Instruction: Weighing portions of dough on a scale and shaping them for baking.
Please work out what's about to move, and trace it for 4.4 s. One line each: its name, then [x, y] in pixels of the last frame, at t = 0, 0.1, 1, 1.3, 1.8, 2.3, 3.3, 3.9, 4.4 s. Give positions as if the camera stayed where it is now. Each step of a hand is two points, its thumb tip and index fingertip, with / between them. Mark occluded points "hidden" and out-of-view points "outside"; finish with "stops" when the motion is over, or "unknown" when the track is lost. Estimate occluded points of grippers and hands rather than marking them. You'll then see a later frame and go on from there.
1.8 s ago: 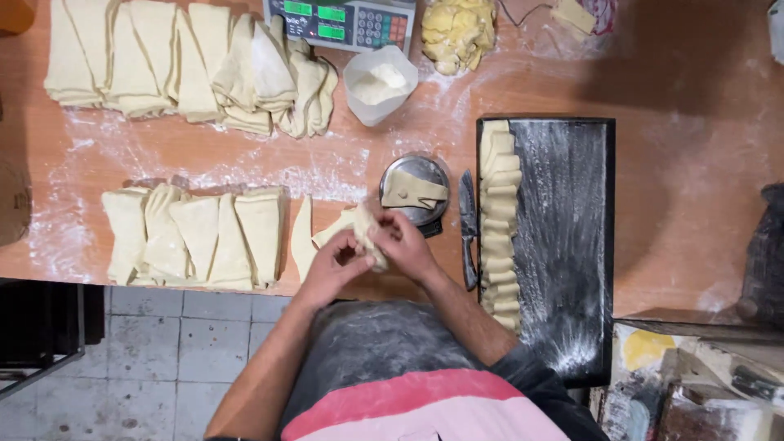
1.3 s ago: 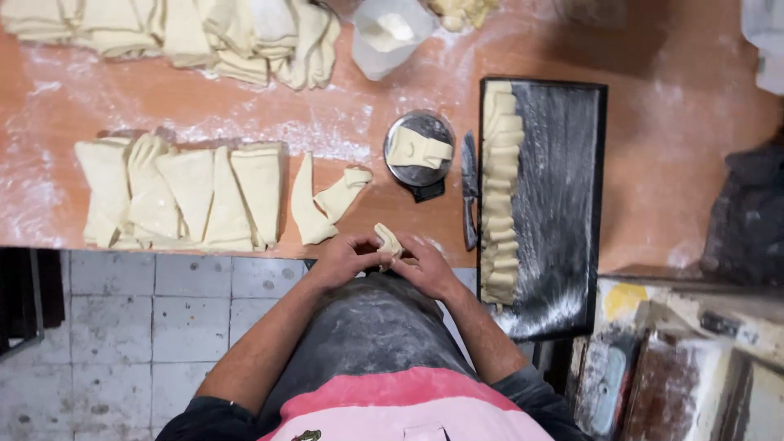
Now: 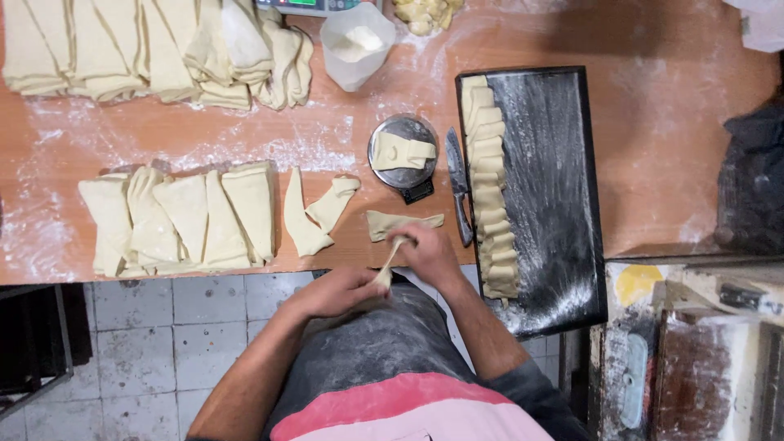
small dough scrap: [383, 277] [371, 299] [394, 244] [391, 242] [360, 247] [373, 246] [387, 212] [401, 217] [401, 217]
left hand: [380, 287]/[382, 291] [380, 300]/[388, 310] [388, 241]/[385, 239] [385, 238]/[379, 236] [366, 253]/[361, 235] [380, 239]/[381, 229] [384, 219]/[382, 209] [397, 208]/[390, 199] [392, 175]/[387, 170]
right hand: [399, 242]/[392, 234] [412, 205]/[406, 194] [399, 245]/[393, 229] [400, 243]/[394, 232] [409, 184]/[408, 169] [386, 237]/[382, 231] [417, 243]/[411, 237] [430, 169]/[431, 151] [442, 184]/[448, 170]

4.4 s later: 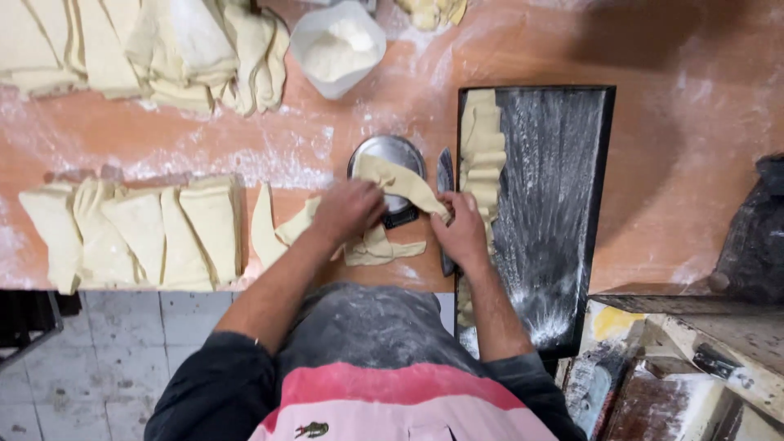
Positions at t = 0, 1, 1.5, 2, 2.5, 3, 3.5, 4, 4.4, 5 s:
dough triangle with patches: [398, 181] [404, 184] [404, 186] [479, 323] [504, 329] [486, 353] stops
dough triangle: [212, 227] [212, 227] [212, 227] [212, 227] [212, 227] [212, 227] [212, 227] [240, 243] [239, 293] [393, 202]
left hand: [380, 197]/[374, 190] [392, 219]/[396, 173] [359, 176]/[356, 166] [475, 290]/[470, 287] [486, 318]/[505, 300] [312, 258]/[309, 243] [246, 303]/[243, 295] [224, 298]/[225, 290] [223, 290]/[232, 281] [356, 164]/[344, 164]
right hand: [433, 212]/[442, 196] [433, 213]/[440, 197] [449, 209]/[453, 202] [478, 328]/[489, 307] [497, 334]/[519, 331] [444, 293]/[458, 286] [241, 237]/[234, 211] [237, 248]/[234, 237] [229, 331]/[233, 308] [440, 225]/[448, 225]

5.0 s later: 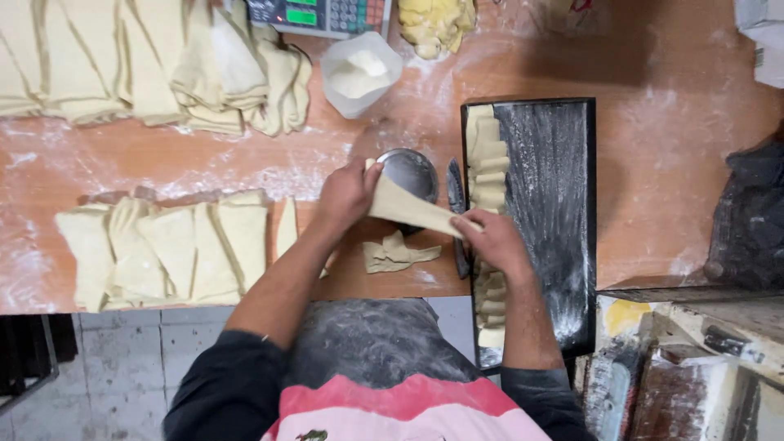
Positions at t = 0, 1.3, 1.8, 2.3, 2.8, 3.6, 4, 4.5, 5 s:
long dough scrap: [399, 256] [399, 256] [399, 256] [415, 247] [411, 257] stops
small dough scrap: [394, 245] [394, 245] [394, 245] [406, 240] [402, 239] [364, 274] [383, 283] [384, 248] [390, 259]
dough triangle: [408, 206] [414, 177] [414, 177] [414, 177] [414, 177] [414, 177] [414, 177] [414, 177] [403, 186]
left hand: [380, 166]/[367, 168] [388, 257]/[386, 251] [392, 239]/[385, 235] [411, 249]/[405, 234] [413, 243]/[408, 236] [369, 278]/[364, 268] [386, 283]/[385, 278] [388, 248]/[390, 236] [400, 193]/[400, 179]
right hand: [454, 221]/[459, 224] [417, 266]/[429, 243] [448, 238]/[450, 231] [422, 261]/[428, 233] [428, 233]/[424, 226] [397, 271]/[395, 259] [392, 290]/[396, 279] [439, 220]/[436, 214] [420, 179]/[423, 169]

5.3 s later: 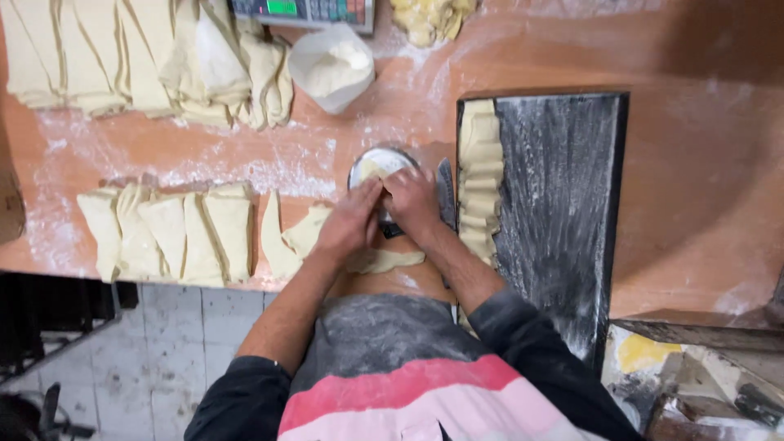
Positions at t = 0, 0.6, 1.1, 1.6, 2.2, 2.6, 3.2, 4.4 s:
dough triangle: [377, 179] [395, 196] [399, 202] [485, 200] [524, 127] [532, 127] stops
dough triangle: [232, 225] [232, 225] [232, 225] [232, 225] [232, 225] [232, 225] [252, 243] [335, 238]
left hand: [374, 216]/[378, 186] [370, 227]/[380, 194] [374, 191]/[369, 183] [487, 179]/[495, 168] [501, 122]/[506, 100] [355, 281]/[354, 275] [256, 339]/[259, 330] [298, 193]/[296, 199]
right hand: [385, 196]/[386, 186] [416, 223]/[436, 212] [419, 234]/[429, 226] [513, 207]/[530, 192] [531, 145]/[541, 128] [410, 200]/[404, 188] [250, 256]/[250, 233] [388, 263]/[398, 262]

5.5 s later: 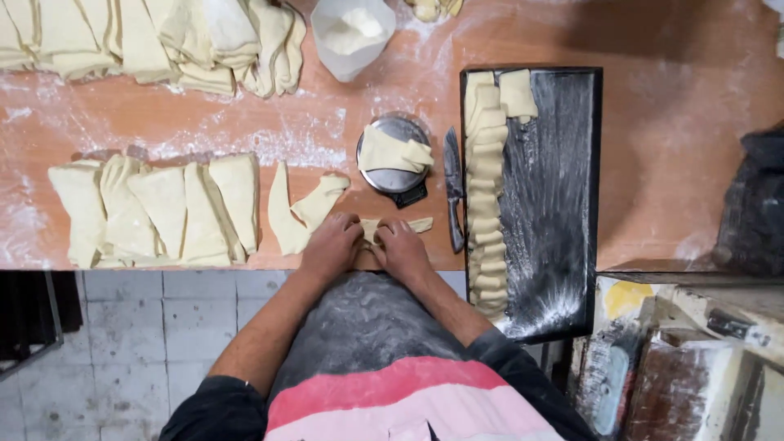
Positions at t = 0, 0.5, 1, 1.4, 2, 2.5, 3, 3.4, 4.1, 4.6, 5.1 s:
dough triangle: [392, 149] [392, 149] [401, 151] [458, 152] [573, 112] [550, 101] [498, 125] stops
dough triangle: [238, 196] [238, 196] [238, 196] [238, 196] [238, 196] [238, 196] [238, 196] [245, 220] [245, 225] [317, 201] [259, 269]
left hand: [357, 241]/[358, 233] [360, 252]/[364, 243] [371, 157]/[384, 134] [410, 154]/[402, 149] [559, 101]/[551, 85] [505, 130]/[507, 107] [290, 305]/[289, 296] [253, 339]/[253, 330] [243, 308]/[244, 301] [219, 292]/[214, 293] [256, 297]/[240, 247]
right hand: [373, 247]/[378, 236] [365, 262]/[362, 244] [419, 167]/[435, 158] [492, 160]/[496, 158] [567, 128]/[578, 117] [545, 126]/[559, 109] [244, 187]/[234, 159] [236, 261]/[232, 247] [241, 213]/[246, 211] [309, 211]/[305, 182] [275, 274]/[261, 252]

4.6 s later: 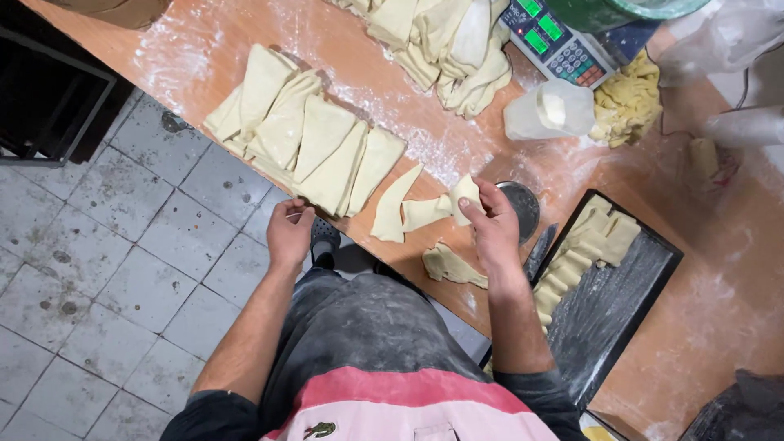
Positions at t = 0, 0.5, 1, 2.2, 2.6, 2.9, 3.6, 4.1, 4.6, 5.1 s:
long dough scrap: [453, 266] [453, 266] [453, 266] [453, 266] [436, 262] [428, 254] [437, 263] [456, 275] [454, 270] [421, 263]
dough triangle: [464, 198] [405, 219] [410, 252] [489, 208] stops
left hand: [309, 209]/[300, 206] [408, 240]/[412, 193] [418, 230]/[416, 233] [424, 253]/[427, 230] [413, 259]/[427, 253] [415, 252]/[421, 235] [394, 266]/[399, 253] [449, 273]/[447, 268] [449, 268]/[445, 264] [421, 267]/[423, 261]
right hand: [463, 202]/[470, 180] [420, 232]/[417, 207] [415, 246]/[412, 250] [461, 276]/[477, 261] [431, 277]/[444, 266] [432, 259]/[443, 250] [451, 286]/[468, 281] [464, 286]/[463, 271] [459, 276]/[457, 267] [502, 242]/[512, 230]

